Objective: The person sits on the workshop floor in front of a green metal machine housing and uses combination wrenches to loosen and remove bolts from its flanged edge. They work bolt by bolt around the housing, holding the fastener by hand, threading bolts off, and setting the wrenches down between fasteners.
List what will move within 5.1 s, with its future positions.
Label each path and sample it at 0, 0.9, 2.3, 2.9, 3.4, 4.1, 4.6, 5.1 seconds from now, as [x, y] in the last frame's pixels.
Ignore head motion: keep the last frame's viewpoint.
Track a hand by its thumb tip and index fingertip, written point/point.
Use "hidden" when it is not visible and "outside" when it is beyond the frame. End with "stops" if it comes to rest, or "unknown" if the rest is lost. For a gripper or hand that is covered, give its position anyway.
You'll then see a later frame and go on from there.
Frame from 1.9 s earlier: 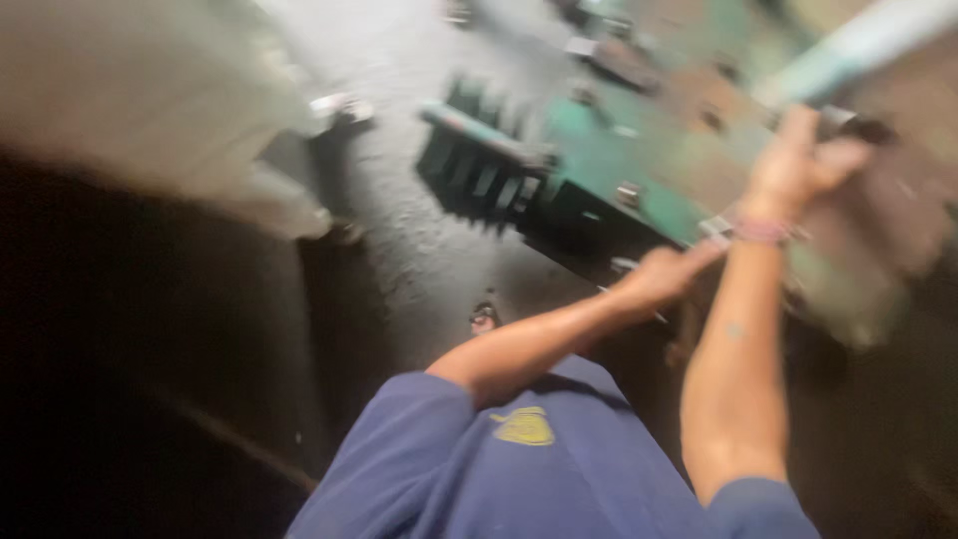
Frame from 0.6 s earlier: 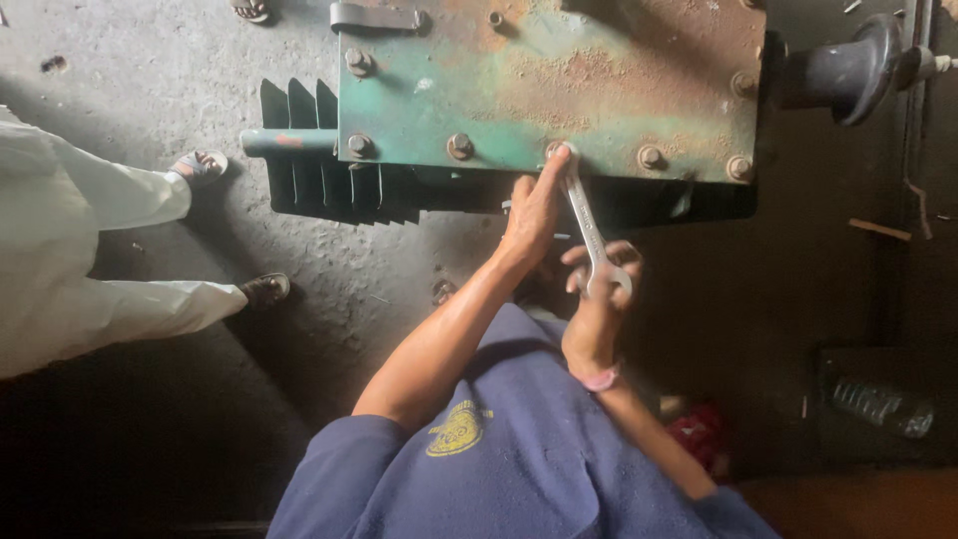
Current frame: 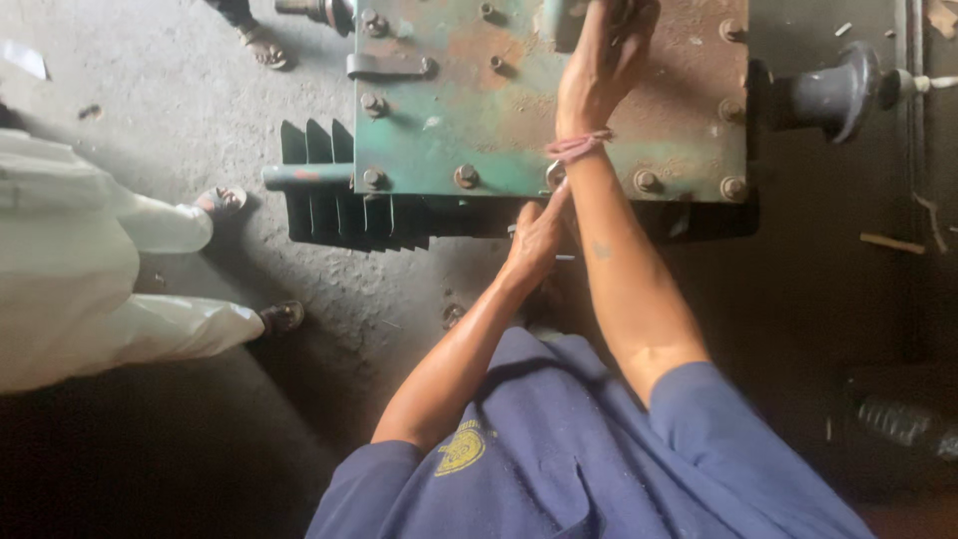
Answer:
shiny silver open-end wrench: [569, 142] [609, 236] [583, 244] [627, 216] [542, 91] [582, 240] [628, 169] [631, 183]
dull steel open-end wrench: hidden [582, 248] hidden [582, 253] hidden hidden [562, 259] [566, 253]
left hand: [561, 190]/[556, 223] [558, 200]/[548, 228] [551, 180]/[553, 209] [551, 178]/[567, 212] [513, 174]/[562, 197] [540, 177]/[557, 209] [553, 177]/[562, 207] [563, 190]/[565, 206]
right hand: [608, 5]/[609, 7] [655, 218]/[655, 218] [562, 267]/[585, 272] [710, 222]/[703, 201] [507, 37]/[545, 6] [581, 280]/[615, 284] [711, 122]/[688, 125] [440, 90]/[463, 91]

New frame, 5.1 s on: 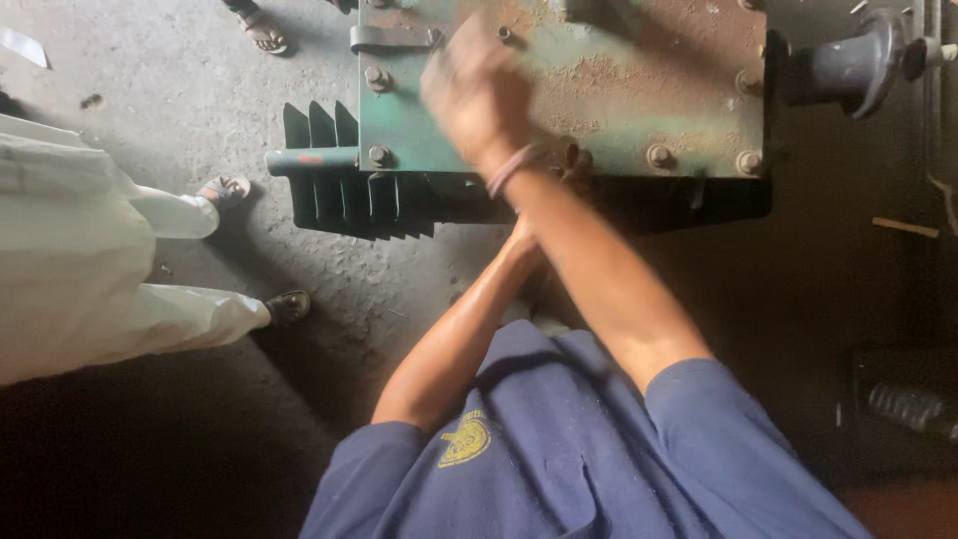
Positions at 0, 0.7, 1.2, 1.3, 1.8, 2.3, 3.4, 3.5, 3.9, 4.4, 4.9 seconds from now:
shiny silver open-end wrench: [650, 161] [656, 183] [642, 204] [649, 209] [645, 205] [640, 139] [633, 225] [629, 242] [567, 222] [558, 219] [590, 223]
rusty hex bolt: [564, 160] [571, 154] [571, 154] [571, 154] [581, 158] [572, 155] [584, 148] stops
left hand: [577, 170]/[579, 188] [561, 171]/[570, 194] [559, 176]/[573, 187] [557, 173]/[577, 194] [563, 171]/[587, 203] [554, 153]/[593, 191] [581, 158]/[594, 191] [584, 158]/[596, 191] [597, 198]/[595, 169] [569, 197]/[576, 194] [565, 169]/[579, 186]
right hand: [448, 66]/[473, 66] [766, 176]/[740, 179] [725, 203]/[699, 222] [725, 208]/[699, 228] [728, 189]/[702, 208] [736, 77]/[741, 75] [642, 239]/[633, 253] [621, 235]/[617, 266] [577, 213]/[561, 242] [574, 193]/[550, 213] [604, 201]/[602, 230]

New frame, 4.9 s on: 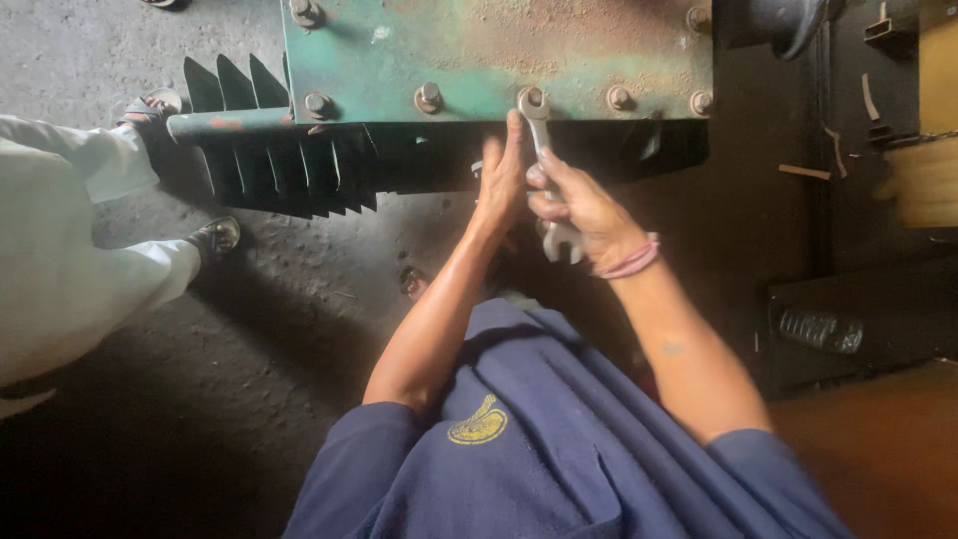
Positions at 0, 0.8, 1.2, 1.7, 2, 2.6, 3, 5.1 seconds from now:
shiny silver open-end wrench: [546, 172] [599, 62] [587, 61] [560, 46] [559, 45] [559, 46] [579, 49] hidden
dull steel open-end wrench: hidden [469, 147] [546, 177] [464, 153] [535, 169] [441, 159] [541, 166] hidden
rusty hex bolt: [533, 99] [537, 96] [517, 92] [496, 84] [495, 81] [485, 88] [494, 79] hidden
left hand: [514, 119]/[527, 139] [476, 126]/[484, 127] [517, 136]/[515, 121] [466, 132]/[475, 125] [501, 132]/[496, 118] [435, 140]/[433, 129] [503, 127]/[496, 110] [514, 134]/[520, 130]
right hand: [559, 147]/[559, 179] [590, 104]/[645, 56] [571, 74]/[638, 41] [554, 67]/[622, 26] [544, 56]/[614, 12] [557, 81]/[619, 31] [590, 54]/[633, 26] unknown

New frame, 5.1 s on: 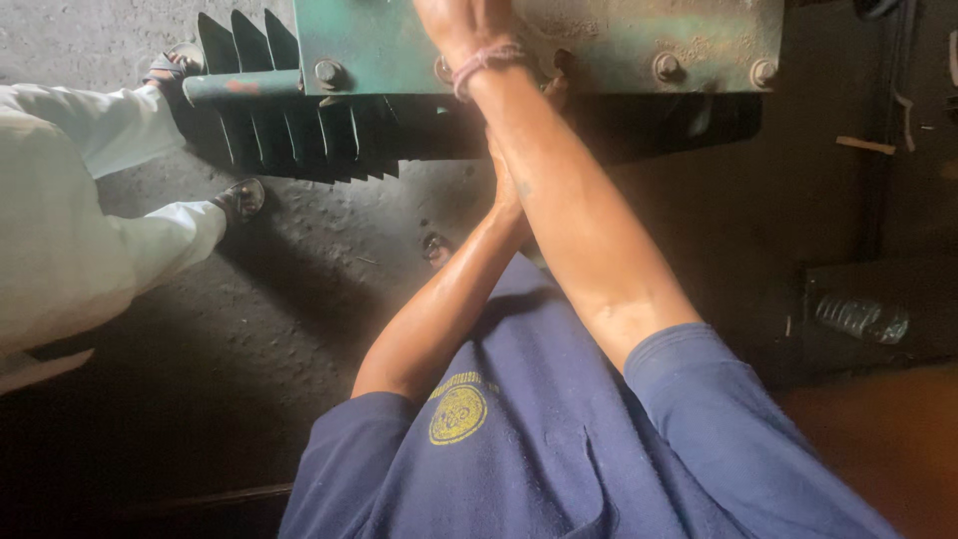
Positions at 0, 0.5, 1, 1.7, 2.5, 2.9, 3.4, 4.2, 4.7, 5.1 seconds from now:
shiny silver open-end wrench: hidden [577, 151] [553, 91] [522, 15] [505, 19] [504, 6] [512, 5] [506, 10] [488, 23] [483, 7]
dull steel open-end wrench: hidden hidden [543, 167] [576, 153] [562, 157] [576, 148] [590, 125] [584, 136] [579, 152] [576, 115]
left hand: [549, 106]/[557, 101] [541, 96]/[549, 110] [544, 85]/[550, 91] [544, 100]/[536, 99] [531, 102]/[529, 103] [535, 89]/[536, 87] [536, 73]/[538, 62] [530, 83]/[534, 75] [519, 98]/[522, 91] [508, 78]/[510, 65]

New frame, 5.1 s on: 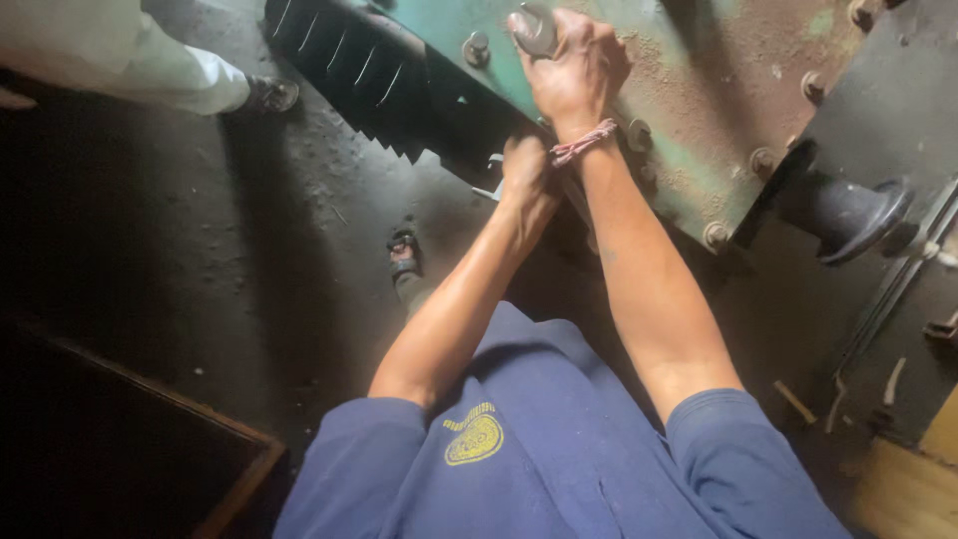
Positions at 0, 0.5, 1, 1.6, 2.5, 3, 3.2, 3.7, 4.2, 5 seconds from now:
shiny silver open-end wrench: [551, 63] [542, 55] [530, 58] [533, 56] [806, 403] [824, 340] [813, 343] [814, 317] [775, 346] [705, 250]
dull steel open-end wrench: [578, 204] [573, 205] [547, 215] [511, 230] [458, 117] [419, 36] [446, 103] [499, 241] [573, 223] [603, 267]
left hand: [543, 139]/[551, 130] [542, 127]/[549, 125] [525, 132]/[530, 139] [504, 132]/[517, 135] unknown
right hand: [507, 27]/[541, 34] [506, 21]/[535, 19] [502, 32]/[523, 17] [516, 30]/[542, 19] [828, 358]/[809, 382] [821, 315]/[799, 341] [817, 309]/[800, 347] [807, 295]/[783, 303] [798, 323]/[767, 338] [704, 315]/[721, 305]

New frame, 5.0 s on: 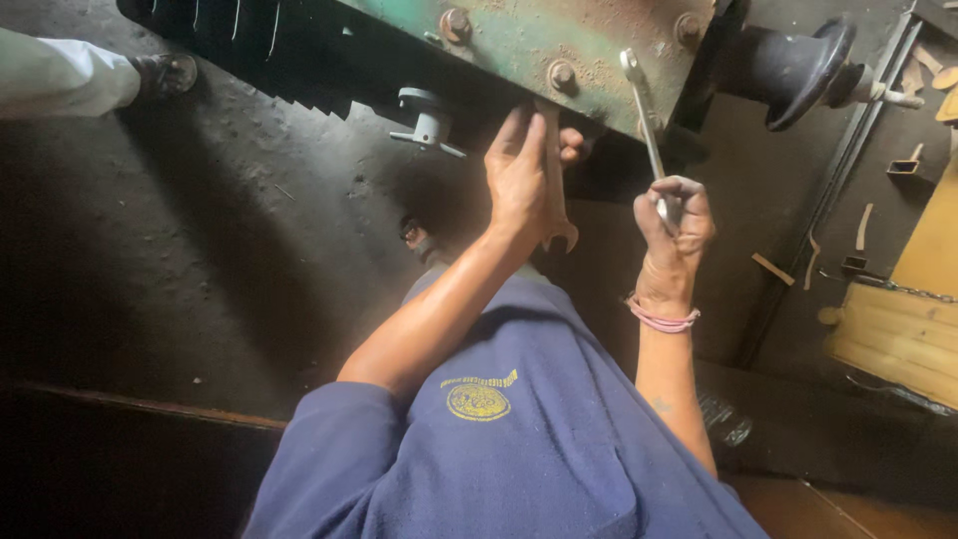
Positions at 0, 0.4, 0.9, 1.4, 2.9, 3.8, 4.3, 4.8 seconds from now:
shiny silver open-end wrench: [648, 138] [647, 149] [618, 141] [605, 168] [567, 161] [588, 167] [592, 173] [584, 194]
dull steel open-end wrench: [554, 180] [514, 169] [556, 182] [516, 199] hidden hidden [499, 213] [496, 218]
rusty hex bolt: [561, 75] [561, 75] [564, 76] hidden [557, 100] [559, 85] [561, 76] [559, 86]
left hand: [545, 121]/[552, 114] [530, 111]/[547, 119] [582, 81]/[552, 113] [522, 99]/[520, 121] [490, 84]/[466, 110] [507, 102]/[506, 152] [558, 122]/[524, 158] [543, 144]/[506, 166]
right hand: [657, 205]/[672, 192] [645, 179]/[650, 196] [615, 170]/[626, 198] [651, 203]/[612, 202] [616, 171]/[586, 211] [651, 186]/[616, 207] [709, 209]/[661, 245] [683, 212]/[642, 248]

